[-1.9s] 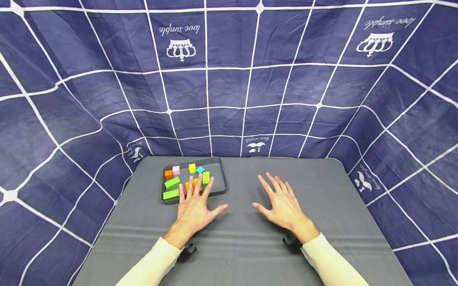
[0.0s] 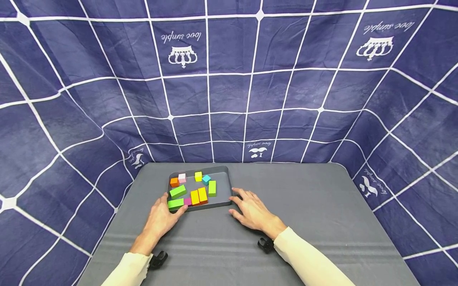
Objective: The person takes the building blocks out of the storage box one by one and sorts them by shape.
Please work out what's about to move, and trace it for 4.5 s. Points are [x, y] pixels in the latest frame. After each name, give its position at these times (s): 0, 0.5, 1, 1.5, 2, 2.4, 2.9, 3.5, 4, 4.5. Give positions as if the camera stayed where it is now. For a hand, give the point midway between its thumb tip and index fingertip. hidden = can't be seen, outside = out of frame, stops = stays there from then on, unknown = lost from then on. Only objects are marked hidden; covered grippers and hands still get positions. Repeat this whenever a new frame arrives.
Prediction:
gray storage tray: [200, 188] [209, 194] [220, 201] [232, 206] [242, 209] stops
green rectangular block: [213, 188] [213, 188] [213, 188] [213, 188] [213, 188] [213, 188] [213, 188] [254, 207] [252, 203] [260, 195]
left hand: [170, 202] [179, 205] [192, 207] [205, 210] [215, 210] stops
right hand: [226, 208] [237, 216] [251, 225] [265, 231] [276, 229] [267, 214] [253, 213] [252, 215] [253, 211] [260, 200]

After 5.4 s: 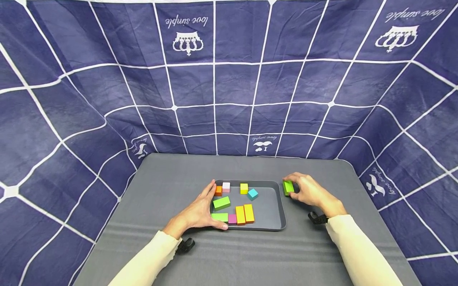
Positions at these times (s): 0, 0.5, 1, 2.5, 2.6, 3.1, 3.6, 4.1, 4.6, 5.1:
orange rectangular block: [249, 214] [249, 214] [249, 214] [249, 214] [249, 214] [249, 214] [253, 213] [259, 207] [271, 195] [286, 187]
right hand: [285, 188] [285, 191] [284, 187] [244, 216] [243, 217] [246, 218] [249, 213] [256, 206] [271, 195] [286, 187]

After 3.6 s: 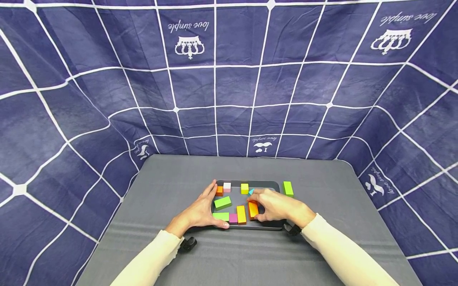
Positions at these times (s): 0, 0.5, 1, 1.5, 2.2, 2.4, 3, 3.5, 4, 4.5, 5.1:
orange rectangular block: [253, 210] [259, 204] [271, 193] [285, 186] [298, 187] stops
right hand: [250, 212] [256, 205] [271, 194] [285, 187] [299, 188] [299, 190] [297, 190] [297, 186] [287, 184] [273, 191] [257, 202]

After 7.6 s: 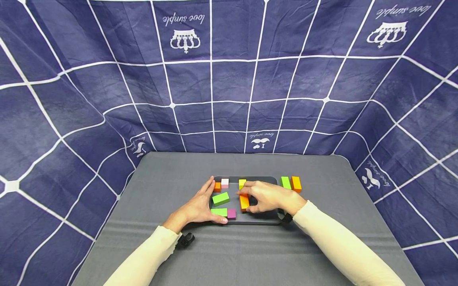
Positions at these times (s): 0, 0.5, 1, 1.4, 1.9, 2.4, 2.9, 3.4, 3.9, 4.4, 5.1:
orange rectangular block: [244, 203] [248, 197] [257, 192] [264, 186] [274, 182] [286, 177] [297, 176] [303, 179] [306, 182] stops
right hand: [239, 205] [244, 198] [254, 192] [262, 187] [274, 182] [286, 178] [297, 178] [304, 179] [306, 183] stops

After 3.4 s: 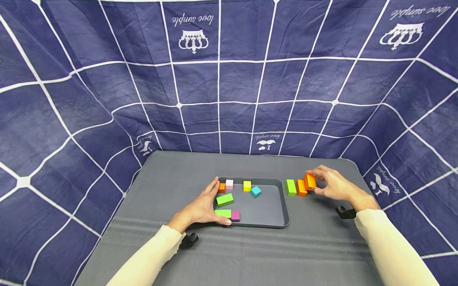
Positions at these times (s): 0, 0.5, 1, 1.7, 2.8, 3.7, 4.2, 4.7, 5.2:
green rectangular block: [225, 199] [225, 199] [225, 199] [225, 199] [225, 199] [225, 199] [224, 202] [230, 201] [234, 200]
right hand: [311, 182] [312, 186] [313, 189] [313, 190] [276, 185] [230, 199] [221, 206] [225, 204] [228, 203]

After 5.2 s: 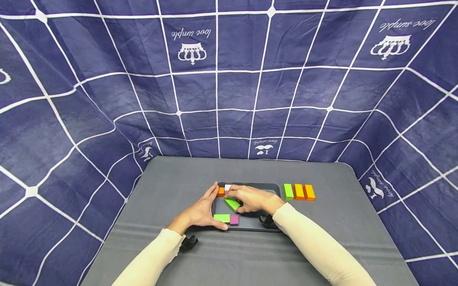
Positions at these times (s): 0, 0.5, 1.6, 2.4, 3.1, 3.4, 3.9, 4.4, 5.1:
green rectangular block: [233, 204] [236, 201] [254, 194] [272, 190] [287, 187] [294, 186] [307, 186] [317, 188] [319, 191]
right hand: [227, 207] [229, 205] [250, 196] [269, 191] [285, 188] [292, 187] [306, 188] [315, 190] [317, 194]

